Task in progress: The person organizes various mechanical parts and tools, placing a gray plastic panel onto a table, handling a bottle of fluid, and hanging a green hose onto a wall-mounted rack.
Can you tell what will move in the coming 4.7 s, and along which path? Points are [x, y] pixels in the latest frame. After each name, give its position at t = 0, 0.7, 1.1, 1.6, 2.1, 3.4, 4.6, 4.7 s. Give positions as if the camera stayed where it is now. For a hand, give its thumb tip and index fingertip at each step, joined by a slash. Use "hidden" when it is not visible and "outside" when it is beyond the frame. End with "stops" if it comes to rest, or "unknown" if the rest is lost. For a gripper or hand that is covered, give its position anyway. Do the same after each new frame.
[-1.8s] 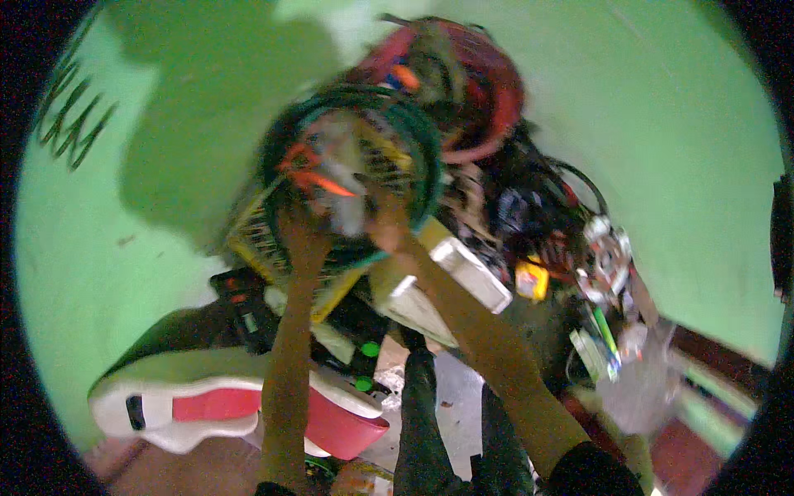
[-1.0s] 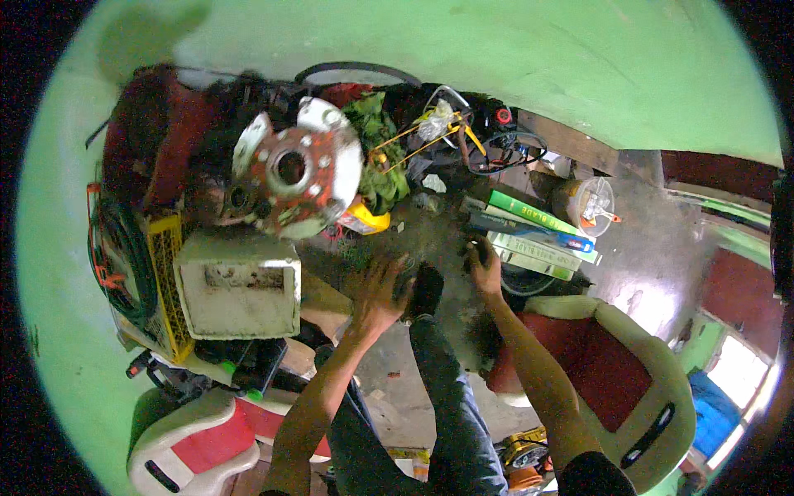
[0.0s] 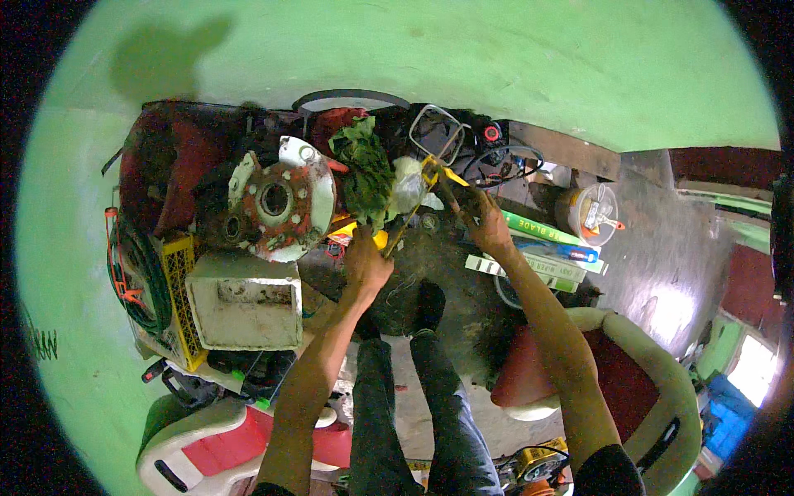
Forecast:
yellow caulking gun: [416, 201] [409, 287] [398, 299] [321, 348] [223, 356] [138, 307] hidden hidden
crumpled yellowish plastic wrapper: [407, 186] [409, 247] stops
olive green cloth: [363, 171] [372, 211] stops
left hand: [391, 258]/[369, 231] [377, 346]/[364, 310] [397, 318]/[381, 290] [327, 353]/[317, 337] [225, 366]/[208, 349] [308, 346]/[296, 334] [350, 301]/[335, 294] [348, 298]/[333, 291]
right hand: [462, 215]/[472, 189] [448, 273]/[444, 255] [425, 313]/[428, 278] [375, 345]/[368, 316] [250, 359]/[216, 339] [339, 329]/[335, 316] [345, 277]/[337, 259] [323, 258]/[314, 240]

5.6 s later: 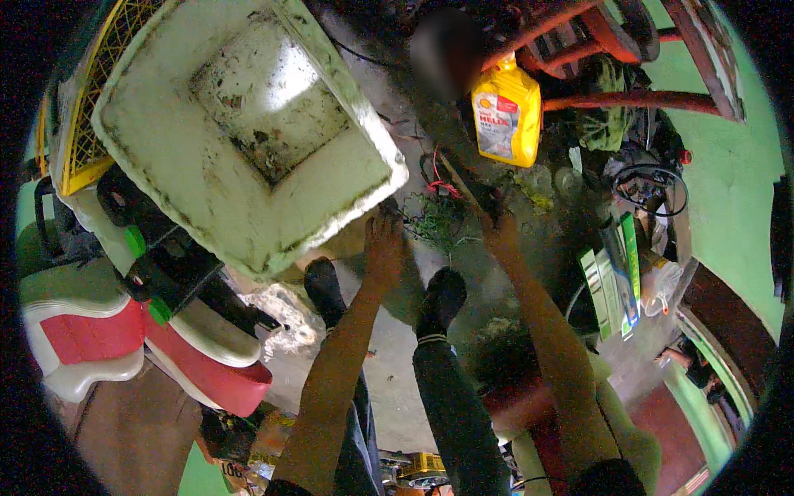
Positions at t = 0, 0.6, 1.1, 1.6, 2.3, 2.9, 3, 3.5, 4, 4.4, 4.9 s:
tangled green wire bundle: [434, 221] [445, 228] [404, 275] [409, 289] hidden outside outside outside outside outside outside
beige power strip with cord: [464, 186] [469, 215] [469, 215] [474, 218] hidden outside outside outside outside outside outside
left hand: [404, 240]/[396, 217] [441, 218]/[426, 196] [384, 249]/[387, 237] [390, 261]/[380, 240] unknown
right hand: [481, 215]/[489, 192] [507, 247]/[509, 235] [491, 210]/[509, 197] [460, 232]/[481, 212] unknown

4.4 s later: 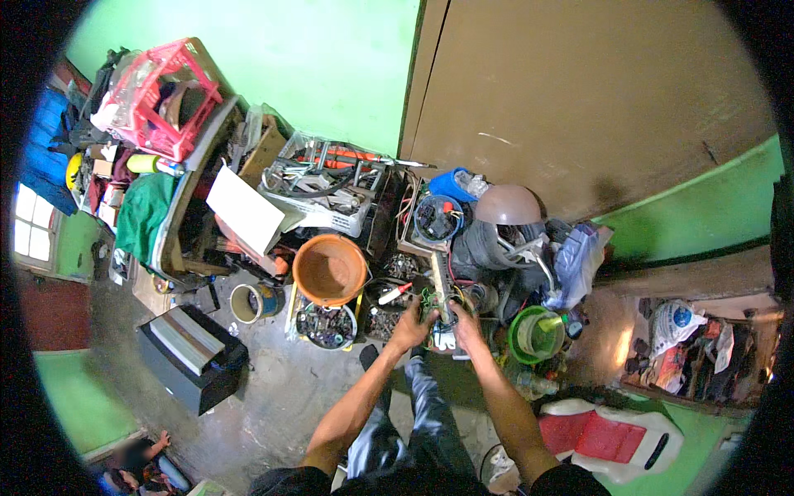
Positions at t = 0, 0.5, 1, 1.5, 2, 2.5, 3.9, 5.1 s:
tangled green wire bundle: [428, 304] [432, 238] [437, 228] [436, 229] [442, 230] [426, 219] [447, 208] hidden
beige power strip with cord: [443, 289] [458, 216] [454, 230] hidden hidden hidden hidden hidden
left hand: [437, 309]/[418, 294] [426, 237]/[419, 230] [428, 230]/[427, 217] [423, 232]/[427, 215] [424, 232]/[428, 220] [423, 223]/[421, 213] [431, 230]/[431, 210] [468, 389]/[465, 388]
right hand: [450, 303]/[453, 290] [465, 232]/[465, 223] [464, 238]/[466, 234] [439, 224]/[448, 225] [437, 224]/[442, 197] [431, 230]/[431, 213] [454, 232]/[457, 211] [415, 466]/[416, 465]

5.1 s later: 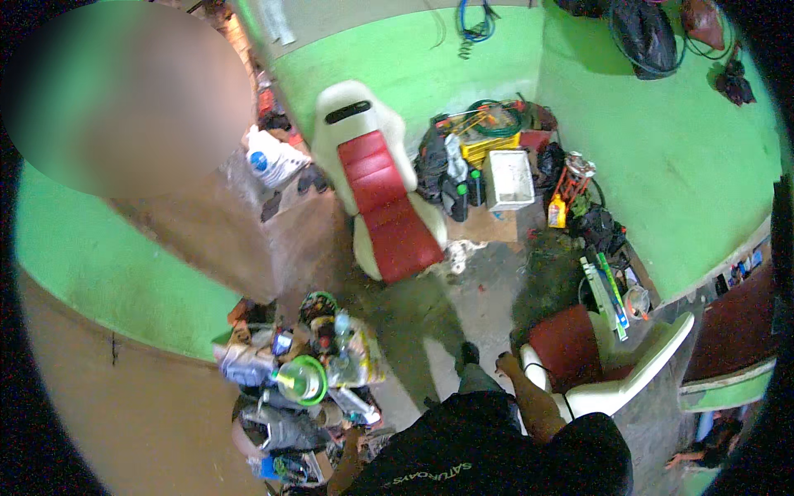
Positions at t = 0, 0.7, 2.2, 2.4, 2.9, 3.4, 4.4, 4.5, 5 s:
yellow motor oil bottle: [557, 212] [557, 212] [557, 212] [557, 212] [557, 212] [557, 212] [557, 212] [557, 212] [576, 213]
crumpled yellowish plastic wrapper: hidden hidden [583, 242] [583, 242] [583, 242] [582, 234] [581, 219] [587, 222] [590, 230]
clear plastic cup: hidden hidden [596, 247] [596, 247] [596, 247] [596, 247] [576, 214] [581, 217] [583, 225]
left hand: [368, 418]/[372, 416] [458, 267]/[461, 266] [522, 223]/[523, 218] [533, 237]/[533, 231] [560, 229]/[555, 233] [551, 235]/[550, 230] [546, 233]/[540, 229] [554, 227]/[549, 228] [564, 218]/[566, 222]
right hand: [501, 365]/[501, 363] [579, 286]/[581, 285] [550, 239]/[545, 232] [554, 244]/[550, 238] [565, 239]/[565, 234] [578, 251]/[577, 243] [576, 215]/[580, 216] [574, 220]/[581, 216] [579, 229]/[578, 231]

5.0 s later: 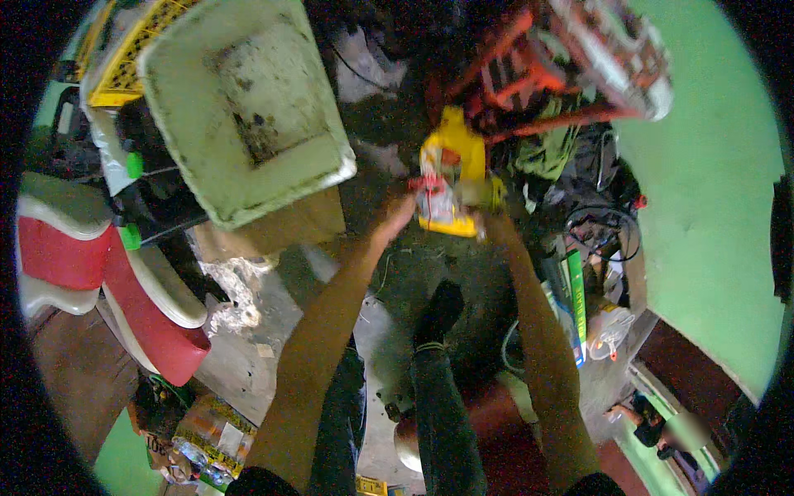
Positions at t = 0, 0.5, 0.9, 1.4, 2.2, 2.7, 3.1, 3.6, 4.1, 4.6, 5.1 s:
yellow motor oil bottle: [452, 174] [431, 330] hidden hidden outside outside outside outside outside outside outside
small part with red wires: [426, 186] [377, 336] outside hidden outside outside outside outside outside outside outside
crumpled yellowish plastic wrapper: [491, 193] [557, 367] hidden hidden outside outside stops
clear plastic cup: [471, 193] [522, 398] outside hidden outside hidden hidden hidden hidden hidden hidden
left hand: [411, 186]/[421, 188] [365, 280]/[401, 287] unknown
right hand: [461, 212]/[458, 205] [502, 444]/[497, 382] unknown

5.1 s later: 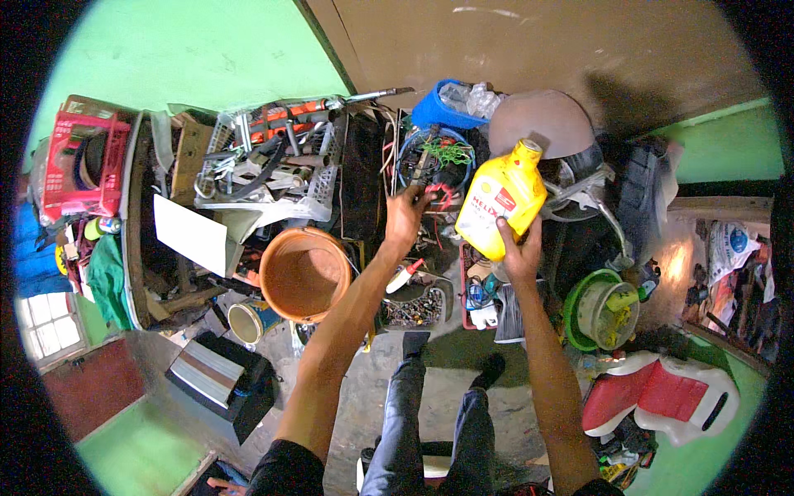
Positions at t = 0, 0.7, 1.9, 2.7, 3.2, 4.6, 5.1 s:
yellow motor oil bottle: [502, 201] [484, 230] [206, 419] [221, 290] [209, 297] hidden hidden
small part with red wires: [438, 196] [434, 162] hidden hidden hidden hidden hidden
left hand: [432, 198]/[425, 190] [433, 226]/[420, 195] [221, 421]/[190, 401] [228, 303]/[218, 289] [219, 342]/[209, 327] [563, 460]/[560, 453] [578, 474]/[575, 469]
right hand: [503, 222]/[518, 206] [479, 254]/[491, 225] [226, 435]/[218, 404] [232, 297]/[231, 284] [246, 340]/[248, 330] outside outside

